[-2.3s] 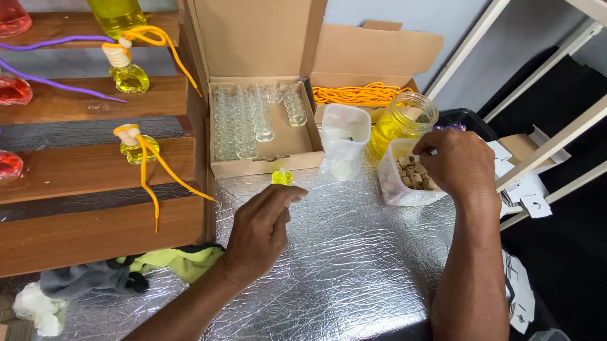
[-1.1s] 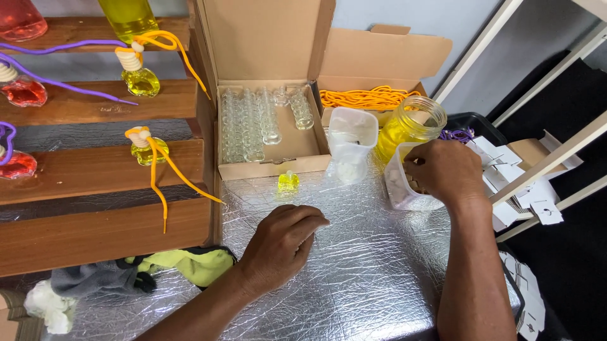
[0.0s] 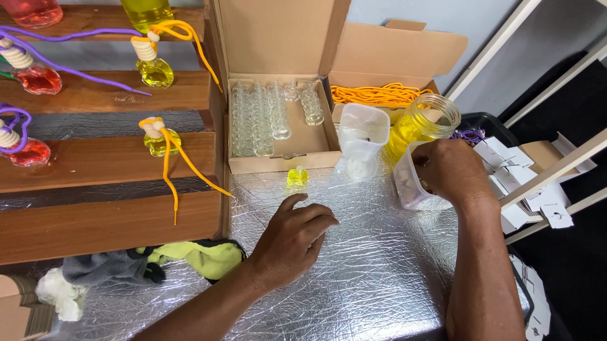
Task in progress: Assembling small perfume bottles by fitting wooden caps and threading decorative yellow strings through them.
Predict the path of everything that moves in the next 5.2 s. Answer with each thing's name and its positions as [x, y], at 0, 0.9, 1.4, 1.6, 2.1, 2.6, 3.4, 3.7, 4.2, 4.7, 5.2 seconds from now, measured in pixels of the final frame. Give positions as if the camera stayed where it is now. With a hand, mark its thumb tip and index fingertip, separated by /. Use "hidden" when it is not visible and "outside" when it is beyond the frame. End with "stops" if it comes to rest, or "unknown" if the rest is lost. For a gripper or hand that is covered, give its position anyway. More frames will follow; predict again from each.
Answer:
ribbed wooden cap: hidden [400, 140] [318, 190] [317, 192] [314, 191] [313, 197] [320, 201] [319, 197] [344, 175] [337, 170] [335, 179]
left hand: [322, 232]/[340, 222] [320, 226]/[338, 211] [312, 198]/[327, 191] [314, 201]/[324, 195] [314, 203]/[323, 192] [318, 205]/[322, 196] [316, 209]/[326, 204] [314, 204]/[325, 203] [310, 202]/[323, 190] [299, 194]/[305, 170] [297, 192]/[304, 171]
right hand: [424, 171]/[409, 151] [402, 145]/[404, 135] [320, 197]/[312, 182] [321, 197]/[310, 184] [322, 197]/[309, 185] [325, 195]/[311, 191] [325, 203]/[319, 196] [325, 208]/[309, 188] [346, 183]/[334, 167] [338, 174]/[330, 167] [343, 200]/[332, 197]

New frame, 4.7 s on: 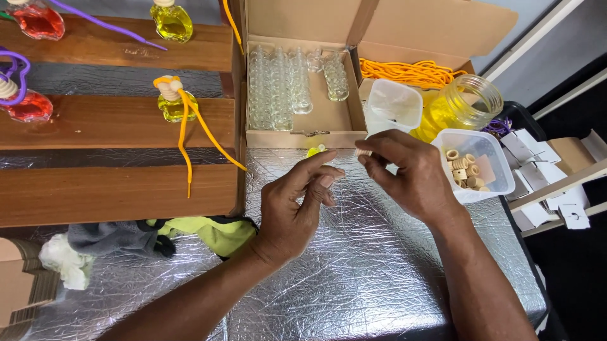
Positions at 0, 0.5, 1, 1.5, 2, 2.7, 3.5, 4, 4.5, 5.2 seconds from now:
ribbed wooden cap: [364, 152] [361, 162] [357, 171] [354, 180] [357, 186] [356, 183] [349, 182] [341, 178] [338, 180] [343, 183]
left hand: [325, 176]/[334, 150] [323, 174]/[332, 152] [327, 177]/[337, 157] [339, 185]/[345, 167] [344, 193]/[359, 180] [339, 189]/[354, 184] [336, 185]/[345, 184] [337, 183]/[342, 170] [332, 183]/[339, 169] [337, 186]/[345, 179]
right hand: [365, 157]/[357, 149] [365, 185]/[354, 182] [366, 186]/[354, 185] [363, 181]/[350, 168] [360, 186]/[351, 175] [361, 181]/[351, 175] [356, 180]/[347, 176] [349, 179]/[342, 169] [337, 186]/[336, 175] [354, 185]/[344, 179]

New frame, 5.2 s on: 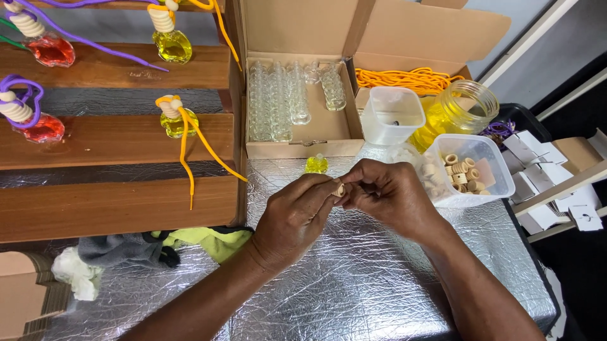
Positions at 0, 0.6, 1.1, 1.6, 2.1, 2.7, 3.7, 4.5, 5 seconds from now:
ribbed wooden cap: [339, 190] [336, 194] [337, 191] [356, 183] [355, 181] [355, 189] [345, 200] [452, 148] hidden
left hand: [333, 193]/[339, 186] [330, 192]/[337, 187] [329, 189]/[335, 183] [319, 185]/[342, 175] [320, 188]/[340, 180] [321, 191]/[338, 182] [337, 195]/[341, 195] [351, 219]/[358, 204] [349, 217]/[358, 204]
right hand: [350, 192]/[339, 187] [338, 201]/[335, 188] [339, 185]/[333, 183] [354, 196]/[353, 178] [355, 186]/[350, 181] [356, 190]/[345, 183] [351, 203]/[338, 195] [459, 146]/[462, 133] [460, 162]/[466, 153]

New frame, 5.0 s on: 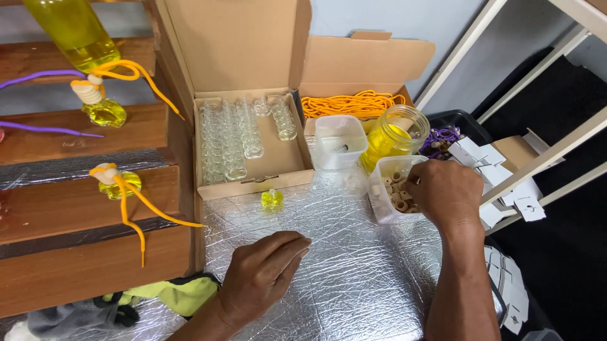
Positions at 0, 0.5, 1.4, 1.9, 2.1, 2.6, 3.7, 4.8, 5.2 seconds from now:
ribbed wooden cap: hidden [300, 216] [293, 232] [320, 221] stops
left hand: [303, 252]/[309, 239] [293, 240]/[296, 206] [289, 230]/[301, 222] [288, 236]/[294, 222] [290, 237]/[297, 224] [294, 242]/[304, 230] [300, 246]/[308, 230] stops
right hand: [406, 180]/[412, 171] [307, 220]/[309, 219] [294, 239]/[285, 221] [317, 232]/[322, 228] [388, 179]/[382, 172] [393, 195]/[382, 181] [398, 198]/[383, 194] [388, 199]/[386, 205] [389, 210]/[381, 212]

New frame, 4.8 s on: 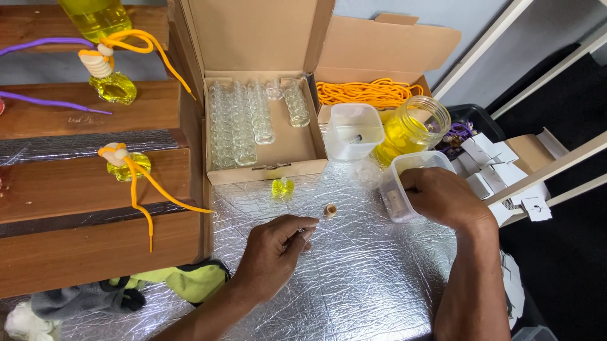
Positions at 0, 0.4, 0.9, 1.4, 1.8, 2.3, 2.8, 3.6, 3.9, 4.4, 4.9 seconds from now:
ribbed wooden cap: [330, 210] [330, 210] [330, 210] [330, 210] [330, 210] [330, 210] [330, 210] hidden hidden hidden [323, 225]
ribbed wooden cap: hidden hidden [400, 183] [422, 188] [364, 213] hidden hidden hidden hidden hidden hidden
left hand: [310, 234]/[319, 221] [309, 234]/[319, 220] [309, 235]/[319, 221] [309, 235]/[319, 220] [311, 236]/[319, 221] [310, 236]/[319, 222] [309, 235]/[319, 221] [317, 246]/[311, 209] [304, 232]/[306, 211] [307, 229]/[305, 212] [311, 233]/[314, 230]
right hand: [401, 192]/[398, 199] [402, 204]/[393, 205] [413, 196]/[390, 180] [430, 183]/[416, 175] [367, 216]/[359, 205] [420, 179]/[413, 162] [424, 206]/[421, 210] [319, 211]/[315, 207] [315, 219]/[307, 211] [329, 213]/[328, 209] [312, 237]/[301, 225]

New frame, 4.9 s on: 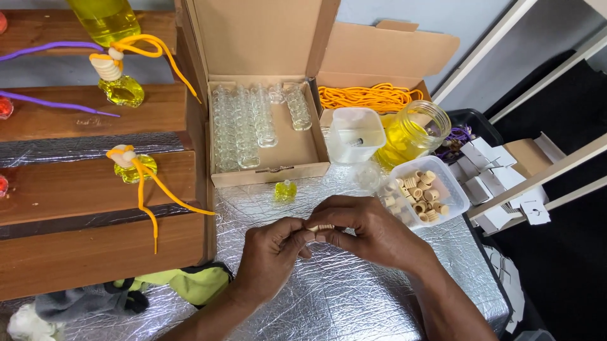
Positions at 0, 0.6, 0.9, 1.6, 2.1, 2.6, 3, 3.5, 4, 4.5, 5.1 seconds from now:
ribbed wooden cap: hidden hidden hidden hidden hidden [341, 223] [332, 214] [328, 215] [328, 205] [320, 222] [315, 228]
left hand: [312, 235]/[315, 233] [311, 235]/[318, 221] [312, 234]/[318, 220] [311, 232]/[317, 220] [310, 233]/[318, 219] [309, 231]/[315, 216] [309, 231]/[315, 216] [309, 231]/[317, 216] [308, 230]/[315, 215] [313, 235]/[312, 213] [317, 238]/[316, 221]
right hand: [315, 239]/[303, 227] [423, 176]/[419, 164] [412, 198]/[406, 188] [409, 210]/[406, 216] [420, 202]/[414, 204] [343, 231]/[351, 230] [330, 222]/[335, 216] [330, 222]/[336, 224] [328, 213]/[331, 211] [324, 224]/[317, 224] [333, 210]/[324, 214]

